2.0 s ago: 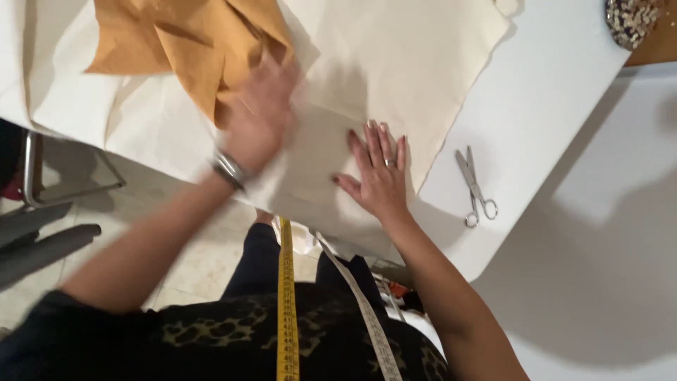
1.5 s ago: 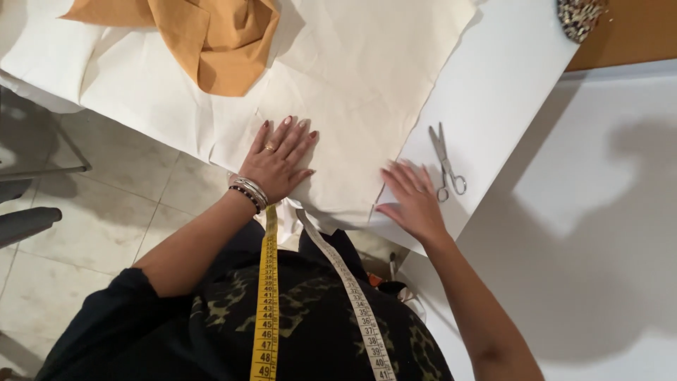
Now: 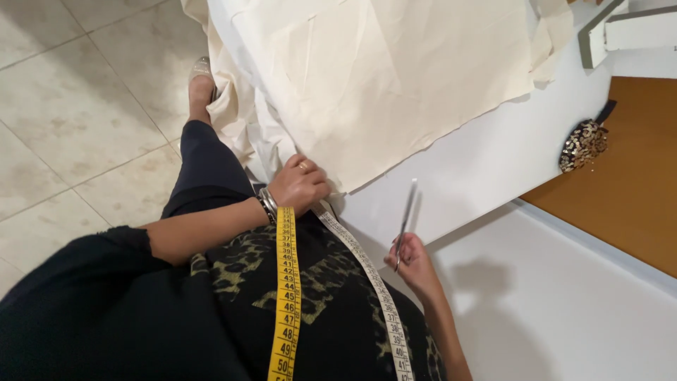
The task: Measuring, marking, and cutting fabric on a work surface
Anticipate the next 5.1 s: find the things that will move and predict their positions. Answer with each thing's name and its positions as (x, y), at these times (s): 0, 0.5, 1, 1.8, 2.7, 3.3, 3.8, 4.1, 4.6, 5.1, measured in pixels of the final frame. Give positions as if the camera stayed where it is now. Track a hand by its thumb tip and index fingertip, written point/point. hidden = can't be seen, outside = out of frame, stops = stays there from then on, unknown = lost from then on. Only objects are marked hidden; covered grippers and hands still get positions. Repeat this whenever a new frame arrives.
silver metal scissors: (404, 224) (371, 230) (365, 218) (364, 217) (354, 216) (359, 215) (357, 210) (355, 207) (351, 199) (342, 187)
left hand: (334, 189)/(323, 191) (339, 209)/(339, 207) (343, 216)/(349, 213) (345, 220)/(350, 217) (344, 223)/(348, 219) (344, 221)/(346, 218) (345, 220)/(347, 218) (344, 220)/(345, 219) (344, 218)/(337, 219) (345, 227)/(334, 221)
right hand: (385, 260)/(395, 244) (371, 259)/(376, 258) (363, 248)/(371, 244) (365, 249)/(371, 243) (350, 248)/(353, 242) (360, 247)/(368, 243) (351, 240)/(367, 236) (351, 238)/(367, 234) (348, 233)/(362, 228) (336, 225)/(354, 220)

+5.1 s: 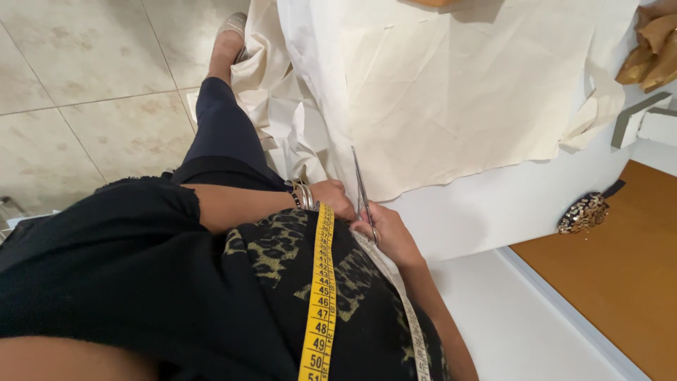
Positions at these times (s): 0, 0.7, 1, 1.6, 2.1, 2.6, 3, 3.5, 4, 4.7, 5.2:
silver metal scissors: (363, 190) (359, 180) (359, 172) (358, 168) (358, 164) (391, 216) (432, 232) (399, 212) (382, 209) (335, 184) (348, 165)
large cream fabric sheet: (434, 101) (438, 100) (438, 99) (437, 98) (436, 99) (431, 97) (439, 105) (451, 102) (444, 96) (436, 99) (438, 87)
left hand: (351, 228)/(341, 219) (355, 226)/(340, 216) (346, 227)/(350, 226) (345, 230)/(350, 229) (344, 230)/(350, 230) (340, 213)/(340, 206) (329, 144)/(334, 137) (349, 79)/(352, 82) (380, 64)/(382, 63) (310, 115)/(317, 94) (310, 146)/(304, 139)
right hand: (349, 226)/(365, 224) (345, 216)/(360, 214) (344, 208)/(360, 205) (343, 203)/(358, 203) (341, 194)/(357, 195) (372, 246)/(387, 239) (402, 236)/(409, 246) (367, 221)/(377, 225) (352, 210)/(362, 214) (324, 229)/(333, 222) (331, 216)/(349, 215)

